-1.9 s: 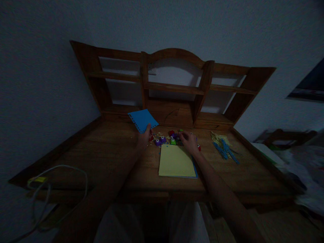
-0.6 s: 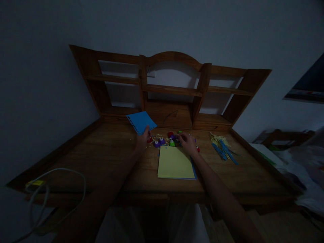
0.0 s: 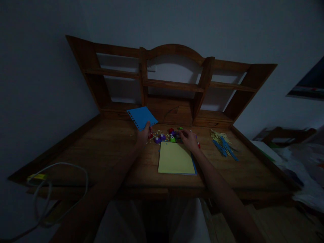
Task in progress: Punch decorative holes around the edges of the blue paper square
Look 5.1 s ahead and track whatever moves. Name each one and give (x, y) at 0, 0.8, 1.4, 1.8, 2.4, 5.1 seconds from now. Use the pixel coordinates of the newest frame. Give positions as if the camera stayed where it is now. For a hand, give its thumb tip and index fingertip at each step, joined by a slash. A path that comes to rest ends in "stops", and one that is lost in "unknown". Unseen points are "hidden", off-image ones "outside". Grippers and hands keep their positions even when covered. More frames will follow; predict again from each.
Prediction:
blue paper square with punched edges: (142, 117) (142, 118) (141, 118) (142, 117) (140, 118) (168, 126)
left hand: (149, 121)/(151, 129) (149, 121)/(150, 129) (149, 121)/(150, 128) (149, 121)/(150, 128) (148, 122)/(150, 128) (175, 134)/(172, 142)
right hand: (180, 132)/(178, 133) (180, 132)/(178, 133) (180, 133)/(178, 133) (179, 133)/(178, 133) (196, 123)/(192, 124) unknown

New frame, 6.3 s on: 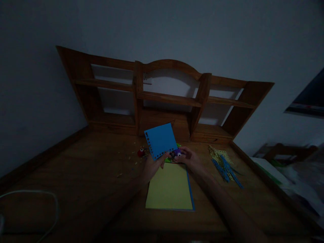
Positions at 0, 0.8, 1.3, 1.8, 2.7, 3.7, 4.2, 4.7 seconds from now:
blue paper square with punched edges: (161, 140) (162, 142) (164, 143) (166, 144) (167, 145) (167, 145) (167, 145) hidden
right hand: (177, 160)/(179, 150) (174, 164)/(174, 153) (174, 164)/(174, 154) (175, 164)/(174, 153) (177, 157)/(176, 157) stops

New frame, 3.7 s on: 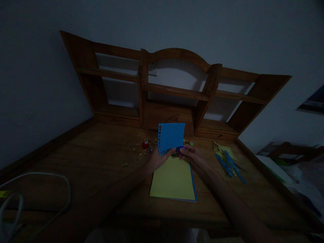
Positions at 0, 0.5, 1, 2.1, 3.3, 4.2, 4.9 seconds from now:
blue paper square with punched edges: (171, 138) (171, 138) hidden (171, 138) (175, 137) (161, 124) (160, 122)
purple craft punch: (180, 148) (180, 148) (180, 149) (195, 140) hidden hidden hidden
right hand: (181, 150)/(180, 151) (181, 150)/(180, 150) (181, 150)/(178, 150) (194, 141)/(196, 137) (196, 141)/(196, 143) (199, 142)/(193, 142) (188, 147)/(185, 146)

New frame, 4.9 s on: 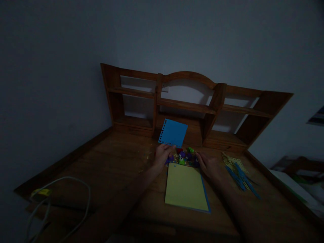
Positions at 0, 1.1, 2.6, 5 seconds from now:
blue paper square with punched edges: (173, 133) (165, 132) (174, 135) (173, 136)
left hand: (175, 147)/(171, 151) (172, 145)/(169, 148) (178, 149)/(175, 153) (180, 149)/(175, 156)
right hand: (199, 157)/(196, 156) (198, 158)/(193, 155) (184, 165)/(181, 156) unknown

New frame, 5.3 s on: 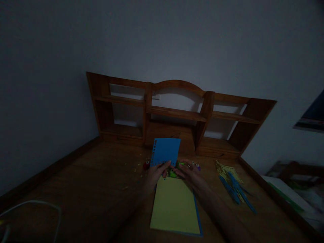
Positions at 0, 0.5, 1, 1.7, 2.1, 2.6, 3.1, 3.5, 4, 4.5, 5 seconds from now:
right hand: (182, 166)/(182, 162) (183, 165)/(182, 164) (183, 165)/(182, 164) (183, 165)/(180, 165) (182, 165)/(180, 166) stops

